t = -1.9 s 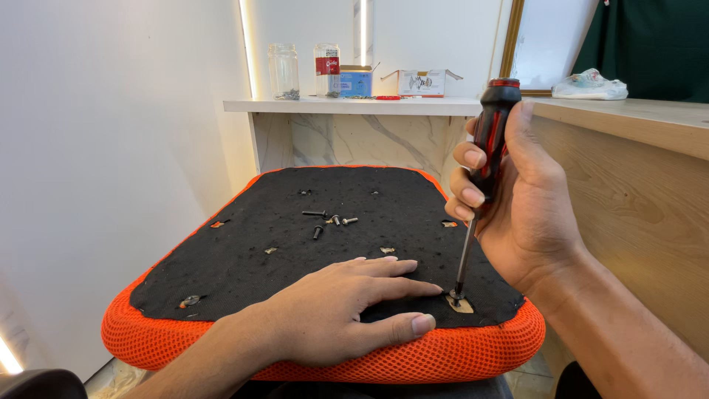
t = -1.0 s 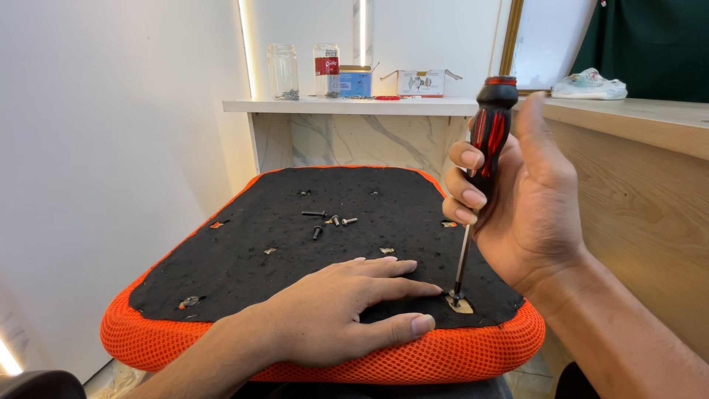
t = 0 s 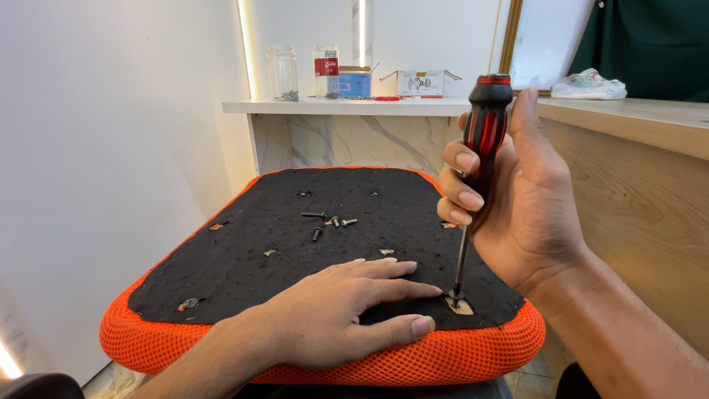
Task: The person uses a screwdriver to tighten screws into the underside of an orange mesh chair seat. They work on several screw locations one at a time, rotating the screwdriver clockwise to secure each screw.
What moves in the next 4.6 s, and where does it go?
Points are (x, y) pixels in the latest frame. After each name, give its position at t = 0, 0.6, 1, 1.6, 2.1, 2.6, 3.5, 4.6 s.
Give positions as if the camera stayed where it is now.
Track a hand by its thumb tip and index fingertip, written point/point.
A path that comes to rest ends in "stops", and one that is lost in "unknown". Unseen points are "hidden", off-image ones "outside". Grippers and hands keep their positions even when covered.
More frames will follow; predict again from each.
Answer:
right hand: (538, 90)/(474, 137) (529, 88)/(460, 131) (551, 91)/(472, 131) (533, 95)/(465, 131) (532, 108)/(477, 153) (521, 103)/(458, 150) (524, 108)/(461, 140) (524, 99)/(464, 140)

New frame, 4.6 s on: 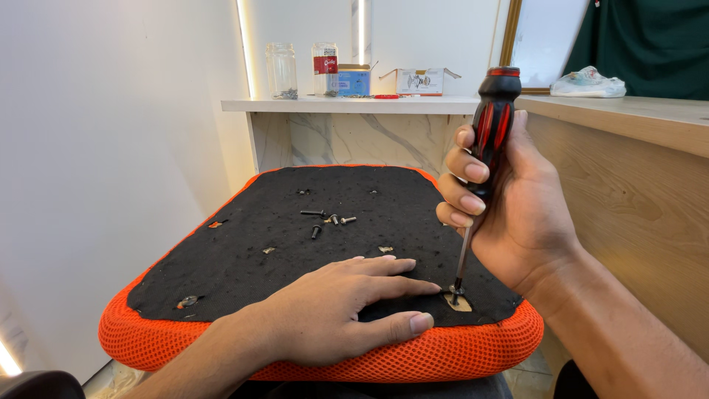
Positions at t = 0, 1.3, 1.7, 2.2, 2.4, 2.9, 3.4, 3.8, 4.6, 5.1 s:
red and black screwdriver: (482, 177) (490, 179) (497, 179) (495, 179) (492, 179) (481, 180) stops
left hand: (419, 326)/(431, 290) (419, 326)/(430, 292) (453, 307)/(442, 283) (470, 307)/(455, 293) (470, 307)/(458, 295) (468, 309)/(453, 294) stops
right hand: (524, 96)/(465, 138) (549, 96)/(482, 130) (561, 96)/(488, 127) (562, 94)/(501, 127) (560, 100)/(482, 124) (550, 99)/(477, 141) (541, 96)/(464, 135) (543, 91)/(463, 126) (545, 96)/(473, 133) (548, 90)/(477, 127)

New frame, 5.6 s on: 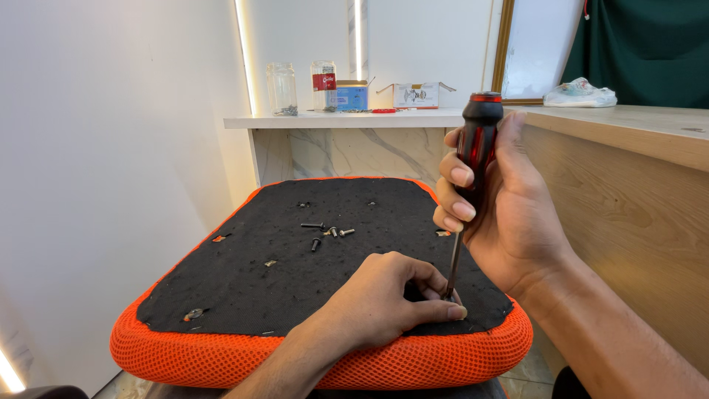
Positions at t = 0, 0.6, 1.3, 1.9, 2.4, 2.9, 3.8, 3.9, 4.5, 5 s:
red and black screwdriver: (469, 195) (469, 195) (468, 196) (473, 200) (474, 203) (473, 201) (477, 204) stops
right hand: (526, 108)/(455, 143) (518, 112)/(461, 145) (521, 113)/(464, 152) (542, 114)/(471, 154) (530, 113)/(462, 147) (538, 111)/(467, 147) (532, 108)/(467, 147) (540, 113)/(475, 153) (546, 112)/(474, 149) (544, 108)/(468, 152)

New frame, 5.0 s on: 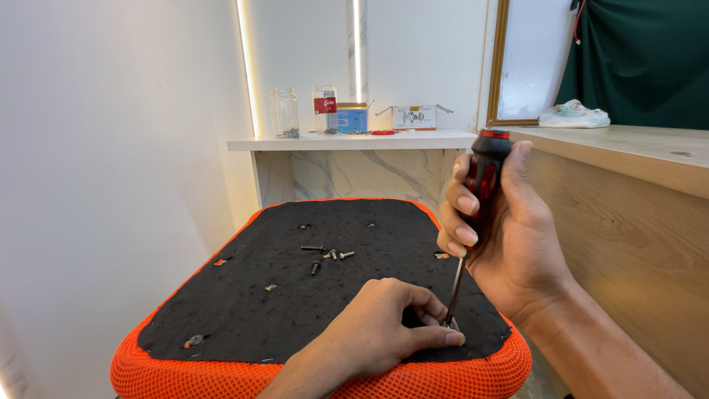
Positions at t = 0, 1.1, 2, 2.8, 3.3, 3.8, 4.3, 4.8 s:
right hand: (532, 135)/(463, 175) (526, 133)/(460, 174) (506, 143)/(461, 176) (513, 146)/(458, 170) (521, 138)/(460, 173) (522, 149)/(471, 185) (523, 132)/(461, 177) (534, 146)/(468, 188)

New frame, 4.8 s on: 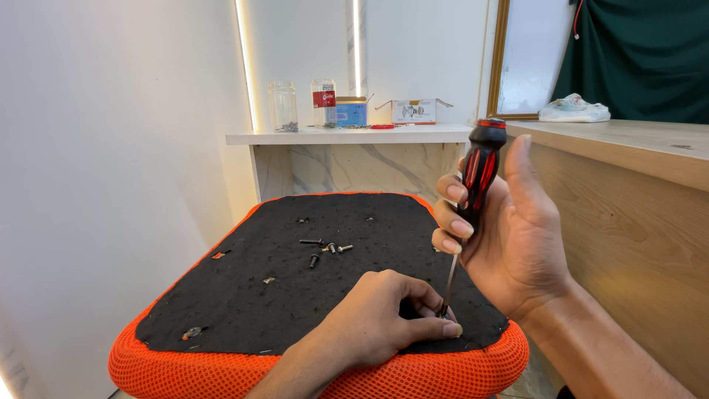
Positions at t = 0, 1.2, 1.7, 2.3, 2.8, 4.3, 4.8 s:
red and black screwdriver: (470, 215) (466, 217) (466, 218) (516, 255) (473, 269) (448, 286) (431, 283)
dark metal screw: (441, 315) (442, 318) (443, 318) (438, 307) (378, 242) (281, 261) (281, 261)
left hand: (454, 334)/(442, 328) (454, 335)/(439, 329) (455, 335)/(442, 328) (447, 322)/(441, 318) (383, 251)/(378, 241) (268, 270)/(257, 246) (185, 338)/(186, 331)
right hand: (535, 140)/(469, 182) (519, 137)/(458, 171) (524, 132)/(456, 166) (566, 233)/(538, 230) (509, 219)/(481, 231) (446, 221)/(431, 252) (432, 221)/(419, 241)

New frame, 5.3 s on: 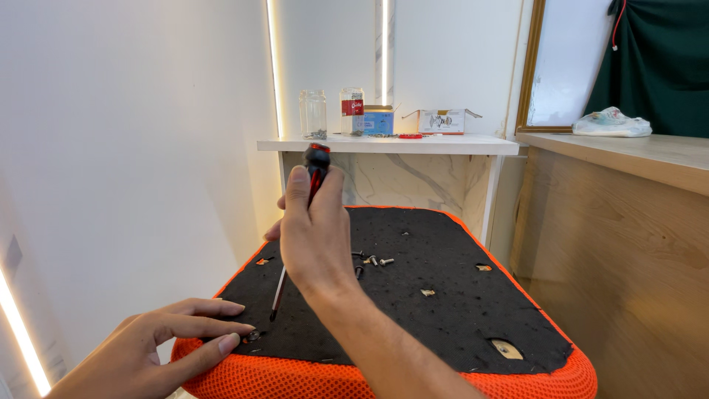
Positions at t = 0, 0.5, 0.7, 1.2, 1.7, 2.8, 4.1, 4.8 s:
red and black screwdriver: (297, 227) (282, 236) (283, 240) (279, 240) (254, 238) (257, 239) (258, 240) (231, 245)
round-headed metal screw: (254, 336) (254, 336) (254, 336) (242, 332) (241, 333) (232, 330) (238, 335) (234, 331)
left hand: (229, 345)/(238, 337) (238, 348)/(247, 339) (240, 347)/(249, 338) (243, 339)/(245, 333) (246, 335)/(241, 330) (244, 335)/(239, 334) (235, 339)/(239, 333) (245, 342)/(244, 336)
right hand: (300, 165)/(298, 188) (278, 183)/(277, 193) (279, 188)/(277, 197) (275, 191)/(271, 198) (262, 166)/(241, 189) (287, 170)/(246, 193) (285, 163)/(247, 191) (264, 163)/(208, 218)

